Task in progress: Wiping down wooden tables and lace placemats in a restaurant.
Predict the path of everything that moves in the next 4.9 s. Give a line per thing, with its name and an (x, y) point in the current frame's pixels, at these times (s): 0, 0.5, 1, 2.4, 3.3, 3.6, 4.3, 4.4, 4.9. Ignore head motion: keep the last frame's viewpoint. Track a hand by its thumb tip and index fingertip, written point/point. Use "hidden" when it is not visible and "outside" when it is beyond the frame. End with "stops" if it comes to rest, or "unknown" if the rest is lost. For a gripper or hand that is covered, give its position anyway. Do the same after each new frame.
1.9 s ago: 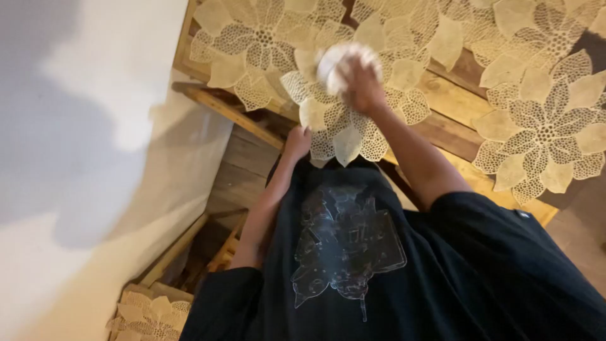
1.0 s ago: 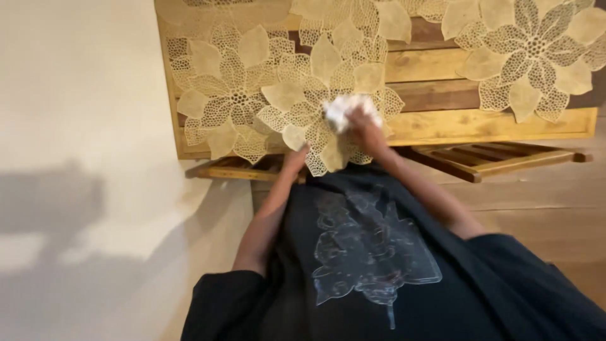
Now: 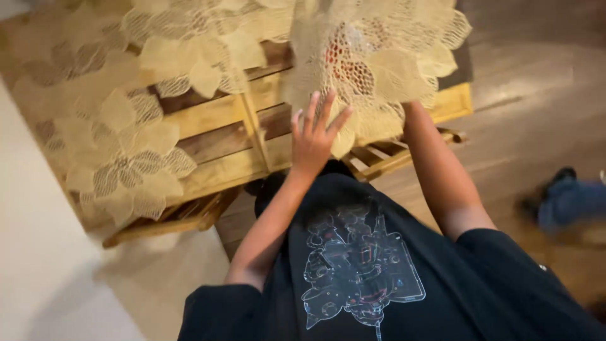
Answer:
white and orange cleaning cloth: (348, 59) (403, 124) (408, 100) (168, 142) (187, 159) (183, 153) (210, 152) (209, 163) (230, 138)
gold floral lace placemat: (369, 68) (366, 81) (385, 44) (344, 79) stops
gold floral lace placemat: (123, 163) (123, 163) (123, 163) (123, 163) (130, 161) (153, 167) (224, 158) stops
left hand: (325, 121)/(350, 103) (357, 135)/(375, 116) (365, 115)/(385, 88) (176, 205)/(171, 199) (183, 184)/(177, 177) (198, 185)/(201, 184) (216, 197)/(194, 186) (216, 196)/(194, 182) (198, 191)/(197, 179)
right hand: (368, 77)/(365, 66) (414, 117)/(399, 111) (410, 107)/(416, 95) (190, 176)/(169, 152) (197, 174)/(185, 170) (201, 160)/(187, 149) (225, 171)/(205, 155) (227, 179)/(206, 163) (221, 157)/(221, 128)

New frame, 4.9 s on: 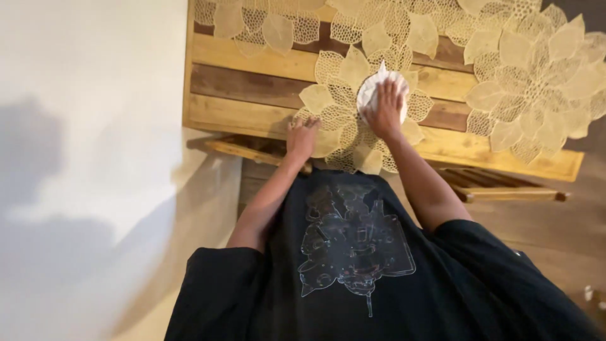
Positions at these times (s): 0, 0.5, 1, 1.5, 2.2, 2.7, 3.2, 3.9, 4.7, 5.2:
white and orange cleaning cloth: (383, 95) (335, 122) (334, 100) (316, 96) (379, 113) (328, 107) (371, 102) (357, 114) (351, 131) (309, 112)
gold floral lace placemat: (365, 110) (358, 112) (357, 102) (351, 107) (358, 110) (356, 113) (354, 117) (349, 109) (340, 121) (336, 114)
left hand: (315, 131)/(319, 120) (302, 137)/(312, 122) (308, 134)/(312, 122) (313, 143)/(317, 125) (310, 139)/(313, 121) (308, 149)/(309, 123) (328, 155)/(310, 124) (336, 151)/(305, 121) (301, 145)/(301, 131) (295, 142)/(294, 129)
right hand: (362, 108)/(380, 82) (322, 142)/(320, 114) (328, 121)/(322, 94) (322, 118)/(309, 96) (366, 130)/(378, 107) (315, 129)/(323, 102) (366, 127)/(367, 98) (358, 131)/(349, 108) (341, 144)/(350, 119) (306, 136)/(301, 111)

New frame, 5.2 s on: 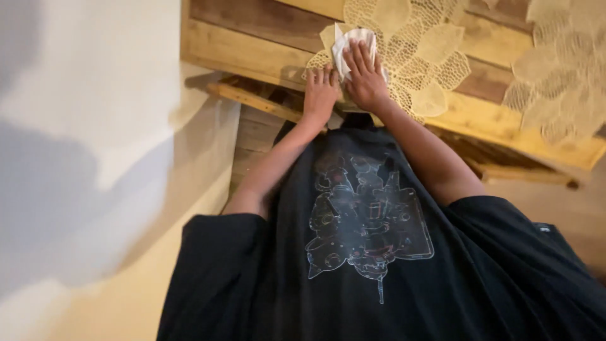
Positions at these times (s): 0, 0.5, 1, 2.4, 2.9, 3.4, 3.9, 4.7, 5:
white and orange cleaning cloth: (355, 52) (374, 72) (425, 53) (377, 126) (395, 140) (384, 189) (421, 183) (504, 171) (551, 134)
gold floral lace placemat: (386, 59) (378, 57) (380, 67) (400, 91) (397, 152) (371, 274) (419, 271) (493, 192) (490, 166)
left hand: (330, 87)/(331, 71) (327, 92)/(329, 69) (348, 92)/(329, 83) (375, 120)/(374, 112) (394, 171)/(379, 161) (378, 283)/(365, 270) (415, 281)/(405, 264) (450, 227)/(436, 211) (427, 202)/(415, 185)
right hand: (346, 82)/(346, 49) (376, 95)/(365, 69) (414, 71)/(419, 40) (386, 136)/(373, 124) (399, 145)/(386, 137) (394, 191)/(387, 174) (418, 233)/(400, 231) (566, 152)/(537, 150) (590, 149)/(578, 127)

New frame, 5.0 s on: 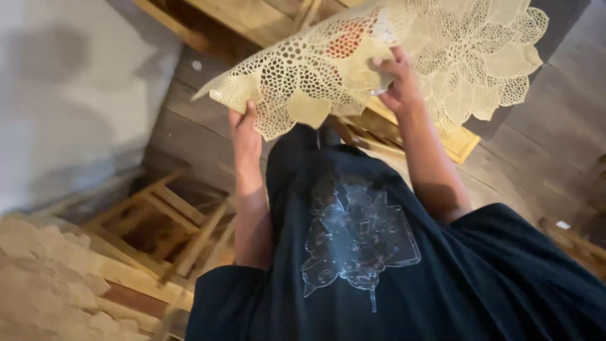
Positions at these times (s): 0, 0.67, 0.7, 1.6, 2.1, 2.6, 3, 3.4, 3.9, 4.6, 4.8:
white and orange cleaning cloth: (358, 40) (363, 10) (363, 7) (390, 100) (404, 96) (452, 67) (427, 47) (373, 57) (373, 34) (420, 81) (429, 76)
gold floral lace placemat: (308, 68) (307, 30) (308, 26) (332, 57) (361, 80) (378, 60) (367, 53) (359, 41) (354, 43) (389, 64) (391, 68)
left hand: (251, 101)/(246, 85) (261, 49)/(251, 34) (261, 48)/(250, 33) (296, 96)/(264, 77) (333, 117)/(317, 96) (349, 102)/(335, 81) (333, 101)/(330, 81) (320, 85)/(321, 67) (311, 84)/(312, 69) (353, 98)/(349, 75) (357, 107)/(350, 84)
right hand: (387, 58)/(383, 40) (364, 31)/(374, 9) (362, 32)/(373, 11) (385, 74)/(386, 71) (406, 100)/(405, 77) (445, 76)/(461, 45) (417, 69)/(435, 49) (353, 70)/(365, 40) (353, 37)/(363, 12) (400, 90)/(411, 66) (405, 82)/(420, 58)

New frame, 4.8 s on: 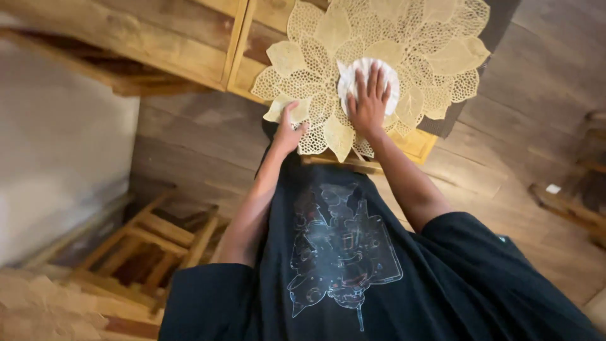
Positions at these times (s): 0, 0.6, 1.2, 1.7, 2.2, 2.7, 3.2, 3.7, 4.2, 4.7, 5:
white and orange cleaning cloth: (368, 88) (345, 71) (306, 133) (330, 171) (354, 201) (396, 161) (457, 128) (428, 99) (428, 99) (393, 82) (413, 39)
gold floral lace placemat: (331, 83) (328, 87) (313, 101) (332, 134) (332, 156) (364, 129) (393, 91) (379, 79) (394, 69) stops
left hand: (307, 124)/(296, 102) (304, 129)/(286, 112) (297, 140)/(297, 133) (323, 158)/(320, 145) (332, 182)/(325, 169) (367, 145)/(359, 132) (397, 133)/(396, 119) (400, 135)/(397, 130) (401, 124)/(388, 118) (424, 113)/(378, 106) (422, 111)/(385, 101)
right hand: (347, 97)/(356, 71) (328, 99)/(324, 71) (311, 151)/(296, 137) (335, 185)/(324, 163) (350, 219)/(344, 197) (414, 161)/(397, 153) (468, 127)/(455, 132) (433, 122)/(420, 94) (428, 120)/(412, 98) (396, 97)/(373, 80) (407, 48)/(400, 20)

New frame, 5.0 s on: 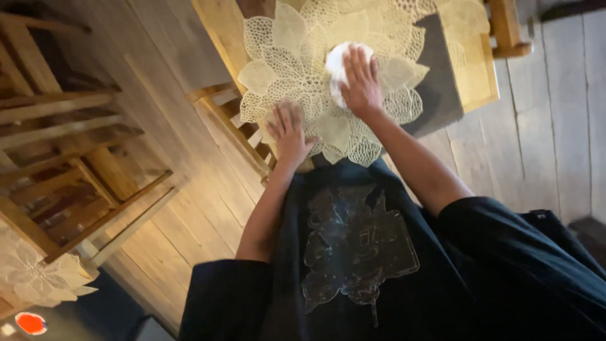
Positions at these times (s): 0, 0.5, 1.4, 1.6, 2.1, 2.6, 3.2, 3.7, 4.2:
white and orange cleaning cloth: (349, 73) (345, 130) (410, 98) (429, 91) (313, 131) (309, 106) (321, 51) (361, 84) (370, 115)
gold floral lace placemat: (317, 83) (315, 86) (367, 97) (349, 120) (325, 98) (326, 103) stops
left hand: (321, 140)/(297, 105) (316, 149)/(319, 128) (349, 118)/(357, 117) (314, 131)/(321, 130) (294, 142)/(288, 136) (293, 131)/(285, 128) (290, 125)/(290, 142) (287, 122)/(284, 127) (285, 125)/(284, 122)
right hand: (341, 77)/(350, 48) (340, 132)/(344, 111) (401, 118)/(425, 81) (429, 118)/(451, 76) (311, 139)/(301, 119) (311, 124)/(296, 112) (318, 83)/(316, 53) (358, 107)/(359, 82) (371, 140)/(366, 113)

